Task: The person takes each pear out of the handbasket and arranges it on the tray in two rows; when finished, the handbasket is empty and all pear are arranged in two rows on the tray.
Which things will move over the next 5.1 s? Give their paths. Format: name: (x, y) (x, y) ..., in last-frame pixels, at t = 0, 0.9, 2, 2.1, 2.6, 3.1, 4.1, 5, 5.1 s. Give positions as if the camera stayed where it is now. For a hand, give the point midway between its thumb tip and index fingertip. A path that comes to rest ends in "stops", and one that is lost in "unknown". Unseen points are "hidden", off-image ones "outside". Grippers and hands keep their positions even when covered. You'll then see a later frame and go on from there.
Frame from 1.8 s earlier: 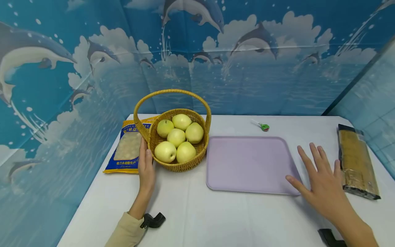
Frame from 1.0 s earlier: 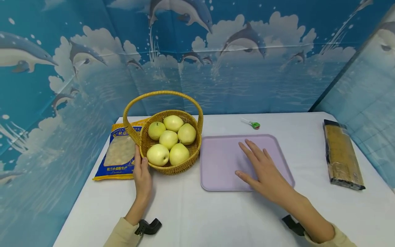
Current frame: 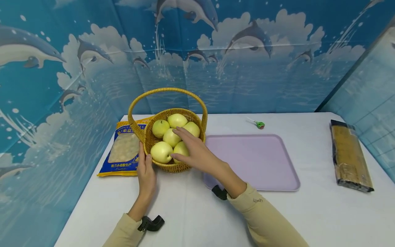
yellow-green pear: (162, 152) (160, 153) (164, 152) (164, 153) (166, 152) (181, 150) (220, 133) (215, 139) (215, 139)
right hand: (178, 142) (164, 152) (167, 154) (168, 154) (169, 153) (185, 151) (225, 130) (222, 138) (222, 138)

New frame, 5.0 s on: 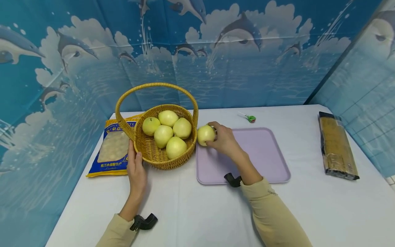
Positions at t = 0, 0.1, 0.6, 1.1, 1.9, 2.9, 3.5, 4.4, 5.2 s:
right hand: (214, 134) (213, 133) (213, 131) (219, 124) (213, 130) (196, 130) (183, 138) (180, 151) (173, 142)

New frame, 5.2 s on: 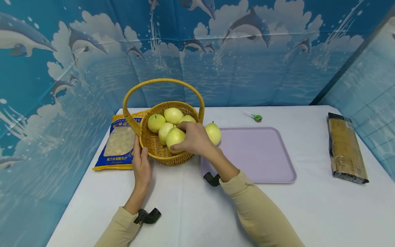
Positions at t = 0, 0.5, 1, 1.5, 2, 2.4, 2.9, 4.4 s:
yellow-green pear: (176, 139) (186, 135) (207, 131) (233, 127) (241, 133) stops
right hand: (179, 139) (190, 133) (212, 128) (238, 123) (245, 128) (244, 126) (246, 121) (189, 124)

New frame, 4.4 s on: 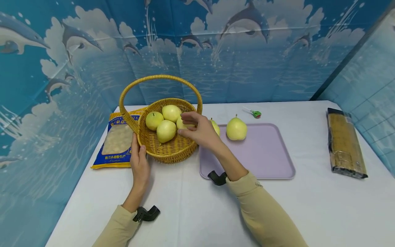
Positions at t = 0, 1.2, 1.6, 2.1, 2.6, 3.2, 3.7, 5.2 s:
yellow-green pear: (166, 131) (165, 139) (164, 142) (163, 141) (172, 135) (219, 131) (255, 120) (264, 128)
right hand: (186, 123) (173, 135) (166, 140) (166, 141) (175, 134) (221, 129) (258, 116) (276, 118)

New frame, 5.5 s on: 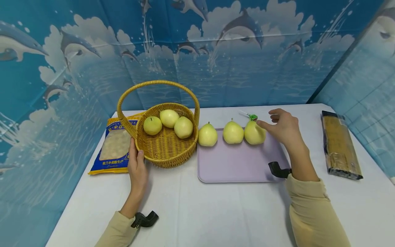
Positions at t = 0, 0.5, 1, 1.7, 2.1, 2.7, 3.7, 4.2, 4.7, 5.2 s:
yellow-green pear: (255, 132) (254, 132) (265, 130) stops
yellow-green pear: (183, 128) (183, 128) (183, 128) (183, 128) (183, 128) (183, 128) (182, 127) (174, 131) (172, 133) (176, 137)
right hand: (270, 118) (262, 128) (271, 126) (270, 121) (263, 115) (221, 127) (183, 125) (180, 128) (177, 129) (182, 133)

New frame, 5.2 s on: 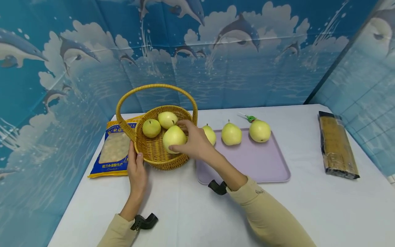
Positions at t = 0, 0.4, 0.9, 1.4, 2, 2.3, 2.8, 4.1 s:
yellow-green pear: (175, 139) (181, 150) (202, 160) (207, 168) (210, 170) stops
right hand: (180, 135) (186, 146) (206, 157) (212, 164) (214, 165) (216, 160) (208, 143) (168, 112)

